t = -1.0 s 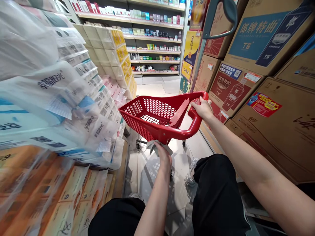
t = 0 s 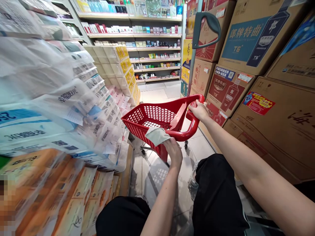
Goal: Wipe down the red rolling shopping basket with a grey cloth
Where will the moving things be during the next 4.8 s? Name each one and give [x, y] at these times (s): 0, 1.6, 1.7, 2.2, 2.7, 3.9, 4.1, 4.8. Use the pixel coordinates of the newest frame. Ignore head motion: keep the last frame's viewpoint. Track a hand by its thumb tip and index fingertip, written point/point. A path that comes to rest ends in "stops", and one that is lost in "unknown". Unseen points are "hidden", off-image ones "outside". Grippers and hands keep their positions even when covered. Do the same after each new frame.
red rolling shopping basket: [157, 123] [157, 125] [157, 126] [156, 126] [157, 126] [157, 131] [157, 131] [157, 128]
grey cloth: [157, 136] [171, 143] [172, 144] [185, 130] [184, 129] [176, 126] [173, 126] [181, 123]
left hand: [169, 136]/[166, 130] [194, 125]/[186, 136] [193, 125]/[186, 136] [182, 126]/[185, 134] [180, 125]/[184, 132] [166, 119]/[169, 120] [166, 120]/[168, 121] [192, 123]/[189, 120]
right hand: [189, 106]/[198, 100] [188, 106]/[196, 100] [188, 106]/[196, 100] [189, 106]/[196, 100] [189, 106]/[197, 100] [191, 115]/[199, 102] stops

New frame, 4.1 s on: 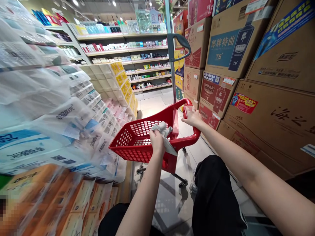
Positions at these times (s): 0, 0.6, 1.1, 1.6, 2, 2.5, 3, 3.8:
red rolling shopping basket: [149, 139] [150, 137] [149, 137] [149, 136] [150, 135] [149, 134] [149, 133] [148, 131]
grey cloth: [163, 133] [172, 129] [175, 125] [176, 123] [174, 119] [173, 114] [172, 113] [174, 110]
left hand: [156, 129]/[158, 129] [182, 128]/[180, 126] [179, 132]/[179, 134] [178, 132]/[180, 129] [177, 127]/[178, 122] [177, 122]/[176, 117] [176, 118]/[175, 112] [178, 116]/[175, 110]
right hand: [182, 120]/[187, 107] [181, 118]/[185, 106] [181, 118]/[184, 105] [181, 118]/[184, 105] stops

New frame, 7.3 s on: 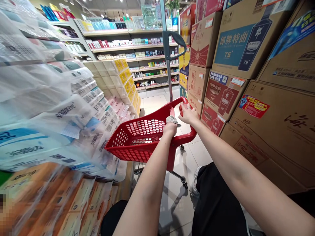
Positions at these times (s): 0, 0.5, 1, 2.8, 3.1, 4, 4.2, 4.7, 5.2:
grey cloth: hidden hidden [176, 122] [174, 120] [160, 124] [162, 159] [164, 152] [166, 153] [169, 144]
right hand: [179, 117]/[183, 105] [178, 115]/[183, 104] [179, 114]/[183, 104] [180, 116]/[185, 105] [180, 115]/[184, 105] [181, 116]/[185, 105] [180, 116]/[186, 105] [168, 130]/[175, 130] [169, 129]/[175, 129]

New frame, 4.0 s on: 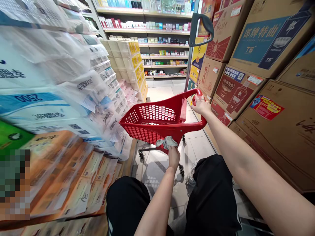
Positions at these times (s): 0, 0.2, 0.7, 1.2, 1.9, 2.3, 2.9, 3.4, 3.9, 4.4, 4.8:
grey cloth: [167, 142] [170, 137] [172, 138] [175, 130] [166, 130] [169, 126] [163, 115] [172, 128] [161, 128] [169, 129] [144, 124]
left hand: [176, 146]/[171, 136] [177, 140]/[174, 131] [176, 144]/[174, 135] [178, 140]/[177, 129] [166, 133]/[167, 128] [171, 130]/[172, 125] [165, 123]/[167, 114] [173, 124]/[176, 116] [158, 123]/[159, 117] [168, 125]/[173, 120] [157, 124]/[158, 123]
right hand: [191, 105]/[197, 95] [190, 105]/[197, 95] [178, 115]/[184, 117] [180, 114]/[184, 117] [180, 117]/[183, 119] [179, 117]/[182, 118] [180, 117]/[184, 119] stops

